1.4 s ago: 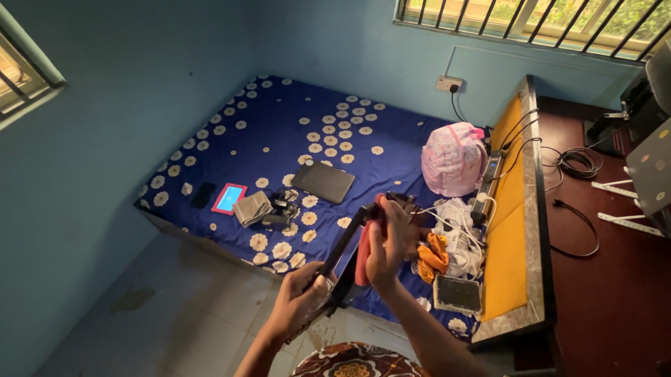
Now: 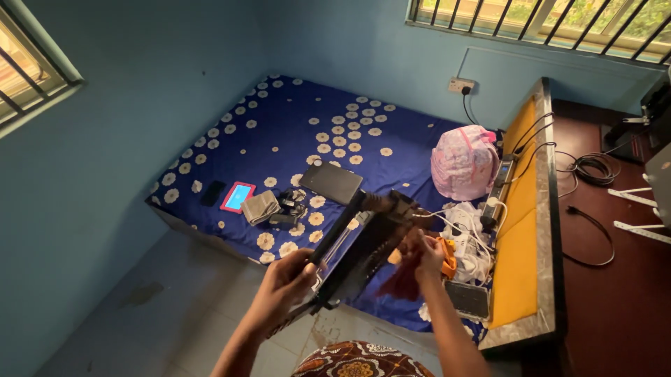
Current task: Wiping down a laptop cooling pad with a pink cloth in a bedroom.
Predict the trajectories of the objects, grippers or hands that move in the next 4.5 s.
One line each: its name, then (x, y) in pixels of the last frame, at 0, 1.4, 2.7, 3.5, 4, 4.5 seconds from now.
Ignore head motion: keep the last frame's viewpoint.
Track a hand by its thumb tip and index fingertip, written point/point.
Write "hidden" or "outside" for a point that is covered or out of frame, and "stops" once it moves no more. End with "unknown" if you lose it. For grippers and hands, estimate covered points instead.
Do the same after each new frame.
black laptop cooling pad: (362, 257) (388, 244) (352, 225) (326, 191) (323, 192) (321, 204)
pink cloth: (404, 274) (449, 250) (447, 206) (322, 254) (334, 297) (353, 241)
left hand: (314, 265)/(322, 268) (235, 249)/(255, 247) (316, 216)/(311, 233) (301, 203)/(303, 218) (295, 209)/(301, 225) (280, 217)/(288, 233)
right hand: (425, 232)/(424, 237) (448, 224)/(446, 227) (457, 157)/(452, 166) (315, 235)/(313, 226) (321, 262)/(310, 252) (366, 223)/(368, 210)

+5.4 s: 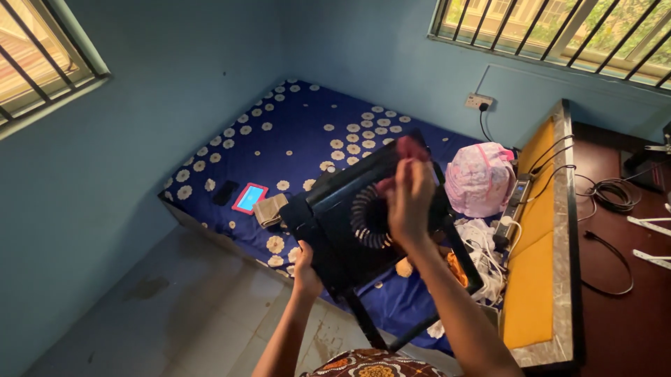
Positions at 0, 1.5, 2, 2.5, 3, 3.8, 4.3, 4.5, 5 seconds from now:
black laptop cooling pad: (362, 218) (387, 238) (379, 243) (411, 240) (426, 256) (418, 318) outside outside outside
pink cloth: (404, 165) (338, 218) (416, 208) (431, 259) (439, 255) (442, 351) outside outside outside
left hand: (304, 240)/(323, 236) (331, 266)/(337, 274) (334, 276)/(338, 282) (381, 278)/(382, 255) (400, 297)/(400, 270) (377, 337)/(383, 312) outside outside outside
right hand: (386, 191)/(399, 163) (348, 240)/(340, 225) (414, 196)/(414, 187) (454, 223)/(453, 224) (434, 258)/(438, 254) (464, 309)/(470, 308) outside outside outside

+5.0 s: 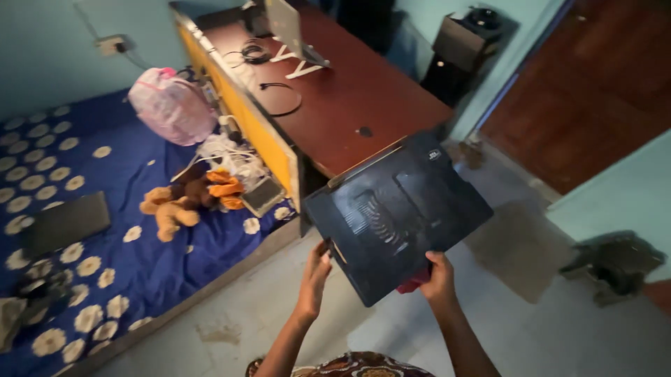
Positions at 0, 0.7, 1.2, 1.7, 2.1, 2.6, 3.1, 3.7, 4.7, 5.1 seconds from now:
black laptop cooling pad: (396, 217) (404, 199) (443, 192) (475, 200) (520, 203) (517, 193) (503, 139) (488, 104) (453, 66) (426, 44)
pink cloth: (414, 281) (474, 229) (449, 182) (454, 180) (475, 158) (503, 171) (487, 162) (465, 121) (475, 79) (466, 84)
left hand: (327, 262)/(319, 242) (364, 234)/(366, 215) (395, 223)/(405, 206) (431, 222)/(435, 209) (464, 226)/(468, 219) (454, 201)/(461, 198) (445, 148)/(461, 153) (429, 122)/(451, 129) (427, 100)/(454, 100) (413, 71)/(421, 63)
right hand: (429, 254)/(418, 237) (496, 225)/(494, 216) (437, 192)/(465, 171) (450, 194)/(465, 169) (471, 189)/(467, 161) (502, 188)/(496, 163) (491, 187)/(484, 164) (469, 154)/(463, 129) (488, 101)/(483, 91) (460, 78)/(457, 73)

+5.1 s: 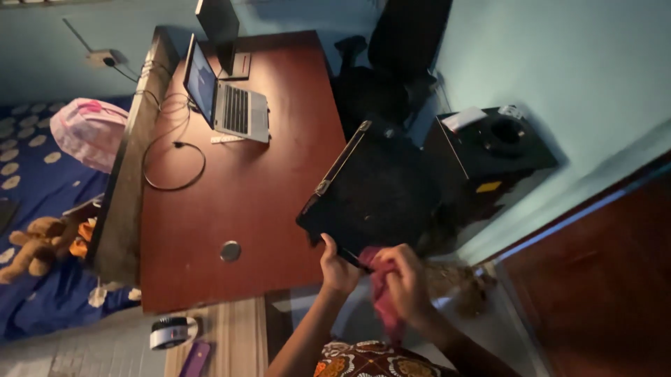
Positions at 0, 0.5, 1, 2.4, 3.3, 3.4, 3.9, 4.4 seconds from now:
black laptop cooling pad: (372, 197) (365, 175) (334, 199) (334, 197) (314, 177) (314, 174) (303, 166) (289, 168)
pink cloth: (384, 288) (361, 232) (392, 172) (391, 167) (334, 176) (335, 140) (340, 157) (350, 166)
left hand: (324, 232)/(356, 218) (301, 213)/(328, 202) (274, 231)/(297, 216) (279, 244)/(300, 233) (292, 244)/(300, 222) (300, 244)/(313, 229) (309, 221)/(305, 205) (303, 227)/(294, 223)
right hand: (383, 272)/(380, 265) (360, 228)/(357, 197) (397, 128)/(398, 113) (384, 134)/(380, 134) (361, 195)/(344, 185) (357, 160)/(342, 152) (331, 136)/(326, 124) (336, 153)/(329, 155)

